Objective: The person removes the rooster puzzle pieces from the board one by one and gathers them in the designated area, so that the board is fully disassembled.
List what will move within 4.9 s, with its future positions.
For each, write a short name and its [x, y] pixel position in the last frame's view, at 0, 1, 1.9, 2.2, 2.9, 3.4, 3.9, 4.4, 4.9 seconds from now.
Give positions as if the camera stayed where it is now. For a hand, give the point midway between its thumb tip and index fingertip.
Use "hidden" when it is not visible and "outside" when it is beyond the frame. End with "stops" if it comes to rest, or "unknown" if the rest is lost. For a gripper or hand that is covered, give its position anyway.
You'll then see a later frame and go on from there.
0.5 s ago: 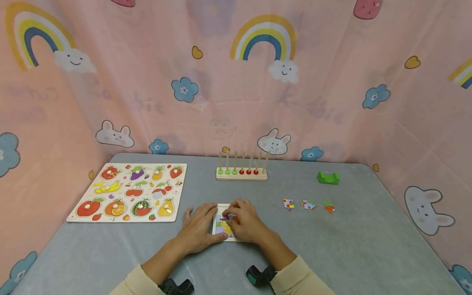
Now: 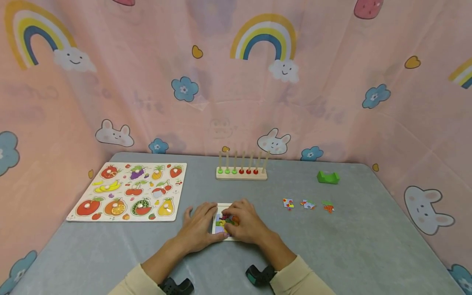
lavender jigsaw piece with purple and green tail feathers: [223, 220] [237, 207] [281, 205] [288, 208] [293, 218] [293, 223] stops
right hand: [230, 219] [246, 207] [286, 204] [295, 207] [299, 217] [299, 221] [302, 217] [300, 204] [281, 197]

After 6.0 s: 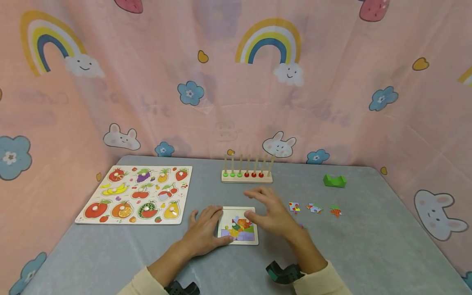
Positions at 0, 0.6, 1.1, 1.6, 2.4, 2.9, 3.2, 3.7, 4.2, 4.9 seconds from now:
multicolored jigsaw piece with green wing: [237, 224] [237, 224] [236, 224] [237, 223] [239, 220] [249, 215] [257, 211] [280, 211] [298, 213] [318, 219]
right hand: [250, 203] [244, 212] [243, 220] [246, 218] [246, 215] [256, 211] [264, 209] [286, 208] [306, 210] [325, 217]

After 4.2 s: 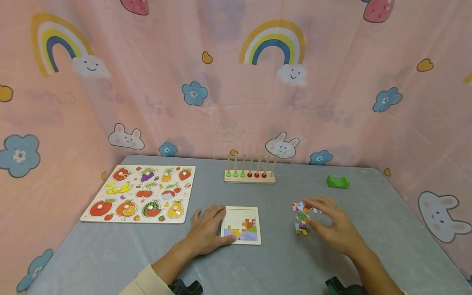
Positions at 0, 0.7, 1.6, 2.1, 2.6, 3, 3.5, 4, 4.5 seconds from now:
multicolored jigsaw piece with green wing: [301, 213] [321, 220] [322, 228] stops
right hand: [309, 210] [328, 218] [329, 225] [330, 219] [321, 209] [306, 202] [284, 200] [267, 202] [257, 205]

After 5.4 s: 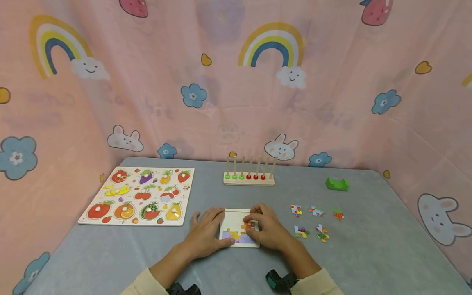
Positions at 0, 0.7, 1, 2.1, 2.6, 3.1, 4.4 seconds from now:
orange rooster chest jigsaw piece: [248, 226] [247, 226] [248, 224] [275, 213] [297, 211] [316, 213] [342, 227]
right hand: [252, 225] [252, 225] [252, 222] [280, 211] [301, 210] [319, 214] [345, 225]

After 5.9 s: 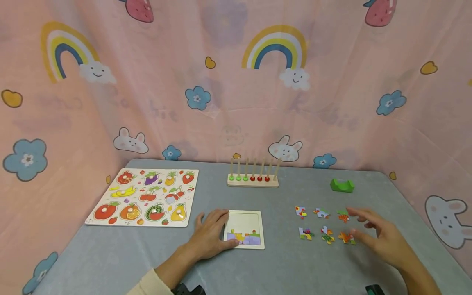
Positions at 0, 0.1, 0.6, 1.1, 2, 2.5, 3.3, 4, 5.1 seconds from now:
right hand: [351, 217] [350, 216] [338, 214] [311, 210] [260, 208] [246, 215] [242, 227] [244, 231] [242, 233]

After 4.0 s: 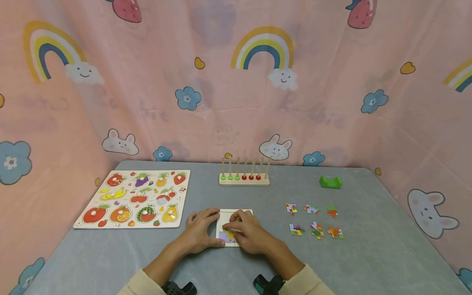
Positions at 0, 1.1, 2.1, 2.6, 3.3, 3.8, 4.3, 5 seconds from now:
purple and yellow corner jigsaw piece: [224, 236] [225, 236] [232, 229] [254, 227] [289, 234] [301, 243] [300, 250] [300, 253]
right hand: [236, 229] [235, 231] [238, 224] [260, 225] [294, 231] [306, 239] [304, 246] [305, 240]

